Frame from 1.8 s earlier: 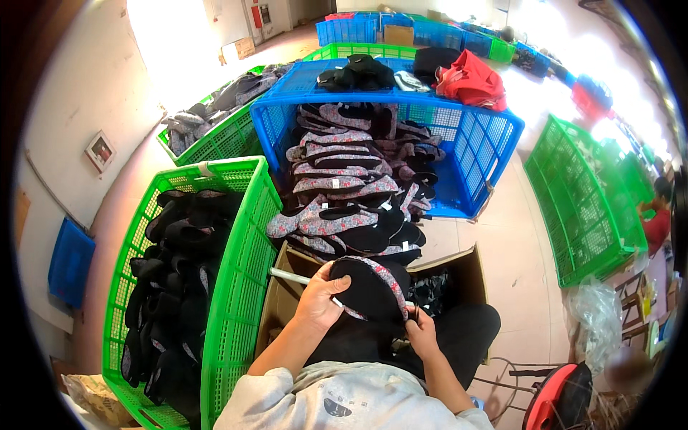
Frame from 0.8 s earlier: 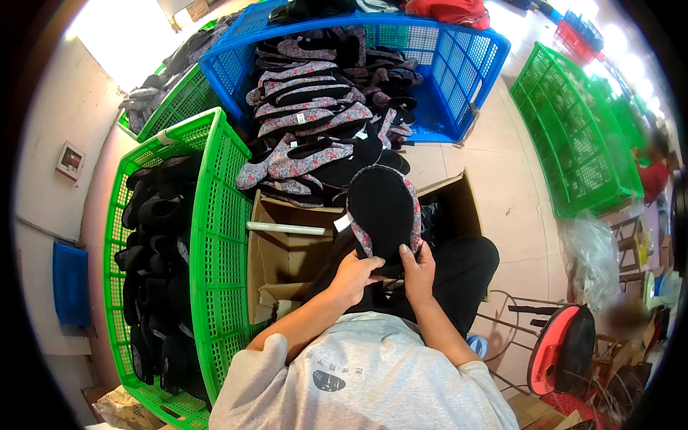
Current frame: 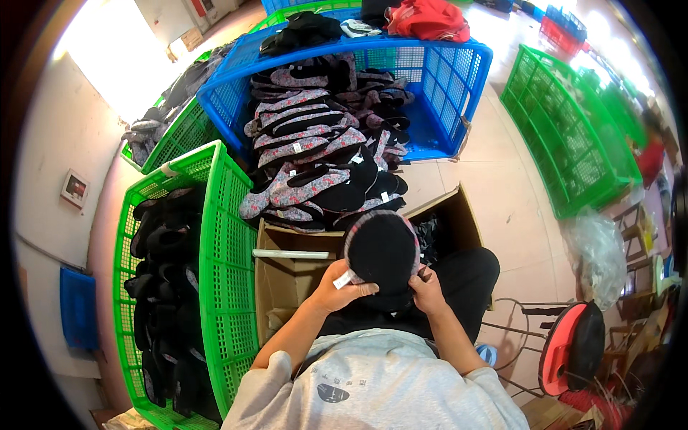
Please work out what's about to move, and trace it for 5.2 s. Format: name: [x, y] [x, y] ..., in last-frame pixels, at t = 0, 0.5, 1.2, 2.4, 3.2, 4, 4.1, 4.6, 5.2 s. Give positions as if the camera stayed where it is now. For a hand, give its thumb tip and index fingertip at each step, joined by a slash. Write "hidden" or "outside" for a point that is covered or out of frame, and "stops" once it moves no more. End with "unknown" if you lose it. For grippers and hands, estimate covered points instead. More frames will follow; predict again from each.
floral slipper with black sole: [382, 254] [359, 251] [346, 249] [344, 243] [363, 231] [400, 189] [409, 192] [314, 100] [318, 129]
small metal thread snips: hidden [430, 265] [406, 256] [396, 239] hidden [434, 237] [437, 233] [474, 228] [478, 224]
left hand: [375, 288]/[375, 272] [339, 260]/[342, 245] [325, 257]/[328, 248] [328, 259]/[327, 244] [354, 244]/[353, 227] [383, 230]/[376, 209] [397, 245]/[395, 235] [319, 149]/[318, 140] [315, 141]/[318, 133]
right hand: [409, 275]/[401, 270] [405, 269]/[403, 269] [387, 261]/[384, 266] [373, 248]/[375, 247] [389, 257]/[392, 245] [411, 238]/[417, 231] [418, 232]/[424, 229] [469, 224]/[467, 217] [476, 220]/[473, 214]

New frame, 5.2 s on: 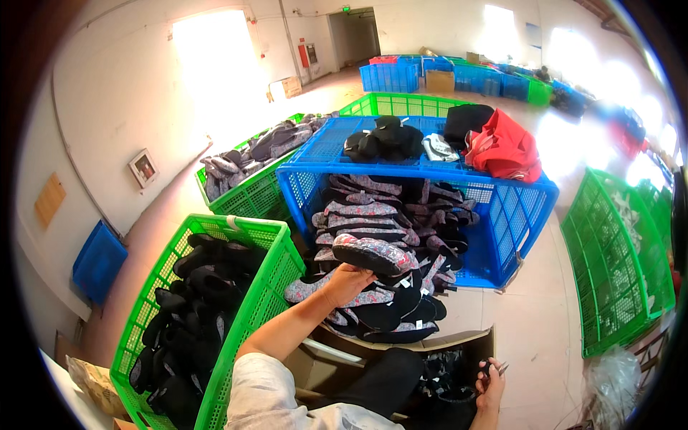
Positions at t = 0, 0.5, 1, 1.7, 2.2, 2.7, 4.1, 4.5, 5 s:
floral slipper with black sole: [374, 256] [359, 221] [350, 91] [364, 131] [362, 131] [363, 132] [355, 135] stops
left hand: [368, 267]/[373, 260] [359, 240]/[361, 228] [343, 118]/[339, 114] [360, 141]/[345, 139] [352, 147]/[346, 134] [356, 145]/[352, 135] [345, 142]/[343, 143] stops

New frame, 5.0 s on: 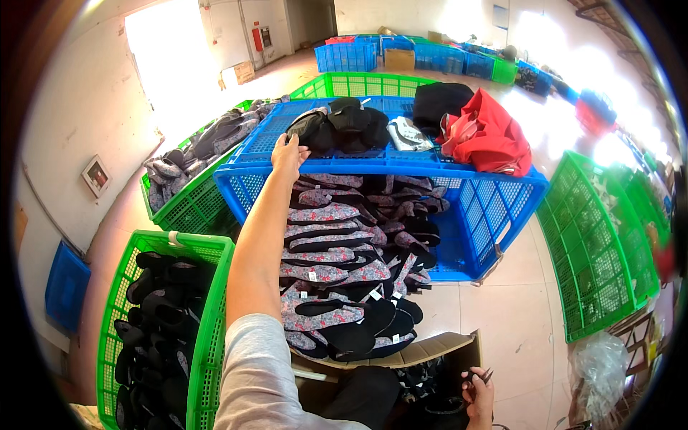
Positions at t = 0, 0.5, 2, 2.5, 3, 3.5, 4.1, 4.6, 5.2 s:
floral slipper with black sole: hidden hidden [335, 289] [329, 330] [360, 418] [356, 416] [363, 429] [358, 419] outside
small metal thread snips: [482, 376] [482, 377] [478, 385] [439, 413] [408, 425] outside outside outside outside
left hand: [296, 134]/[286, 134] [295, 142]/[288, 139] [331, 293]/[332, 291] [319, 338]/[321, 332] outside outside outside [345, 413]/[326, 387] outside/[373, 424]
right hand: [475, 376]/[475, 369] [475, 376]/[475, 369] [470, 383]/[471, 374] [428, 411]/[428, 405] [395, 427]/[386, 422] outside/[389, 427] outside/[391, 428] outside/[381, 423] outside

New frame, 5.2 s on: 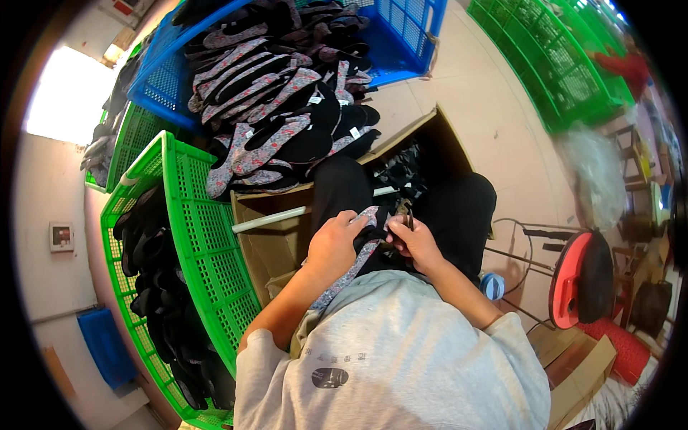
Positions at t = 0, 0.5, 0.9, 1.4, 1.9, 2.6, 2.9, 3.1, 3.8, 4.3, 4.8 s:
small metal thread snips: [409, 219] [405, 205] [413, 208] [411, 208] [401, 231] [401, 211] stops
left hand: [349, 236]/[365, 220] [359, 233]/[372, 212] [380, 227]/[378, 216] [386, 221]/[376, 224] [389, 214]/[383, 220] [393, 212]/[389, 216] [393, 210]/[390, 214] [393, 210]/[390, 214] [394, 210]/[390, 214] [395, 210]/[392, 214] [394, 202]/[394, 207]
right hand: [391, 222]/[391, 225] [385, 211]/[393, 214] [391, 214]/[395, 215] [413, 215]/[407, 218] [407, 229]/[404, 234] [398, 222]/[400, 227] [396, 219]/[399, 225] [396, 218]/[400, 226] [398, 218]/[400, 224] stops

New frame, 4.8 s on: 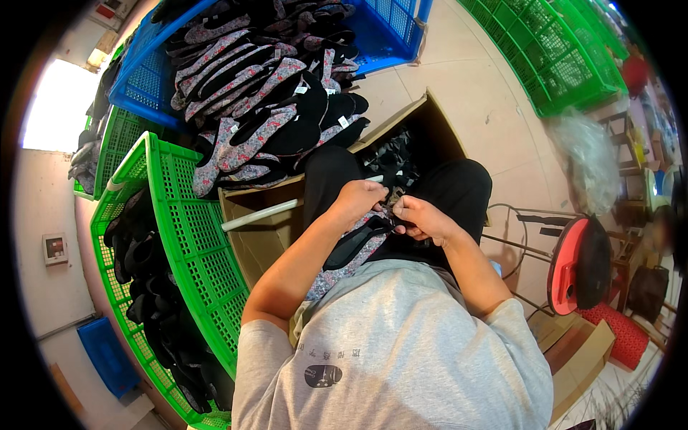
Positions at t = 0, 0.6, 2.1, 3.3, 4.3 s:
left hand: [386, 192]/[386, 197] [369, 226]/[370, 213] [368, 222]/[363, 215] [359, 211]/[359, 202] [362, 208]/[360, 200]
right hand: [396, 211]/[398, 215] [395, 216]/[394, 219] [390, 216]/[390, 218] [379, 228]/[379, 219] [404, 201]/[401, 201]

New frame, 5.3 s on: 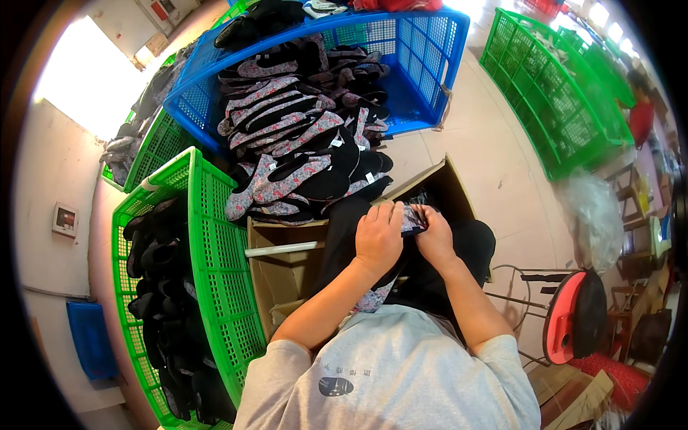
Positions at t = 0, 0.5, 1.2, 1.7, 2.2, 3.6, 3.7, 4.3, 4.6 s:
floral slipper with black sole: [389, 263] [379, 283] [392, 294] [407, 293] [359, 246] [362, 264] [367, 265] [372, 267] [374, 267]
small metal thread snips: hidden hidden [402, 254] [402, 256] [398, 257] [410, 266] stops
left hand: [397, 227]/[400, 211] [382, 261]/[388, 247] [384, 283]/[402, 280] [403, 301]/[419, 284] [338, 248]/[350, 220] [364, 251]/[364, 245] [376, 257]/[376, 250] [389, 255]/[387, 252] [384, 246]/[381, 247]
right hand: [418, 225]/[415, 210] [413, 254]/[404, 244] [390, 267]/[390, 266] [391, 265]/[394, 272] [389, 259]/[384, 259] [390, 276]/[393, 259] [389, 277]/[392, 260] [386, 277]/[391, 260] [390, 273]/[397, 253]

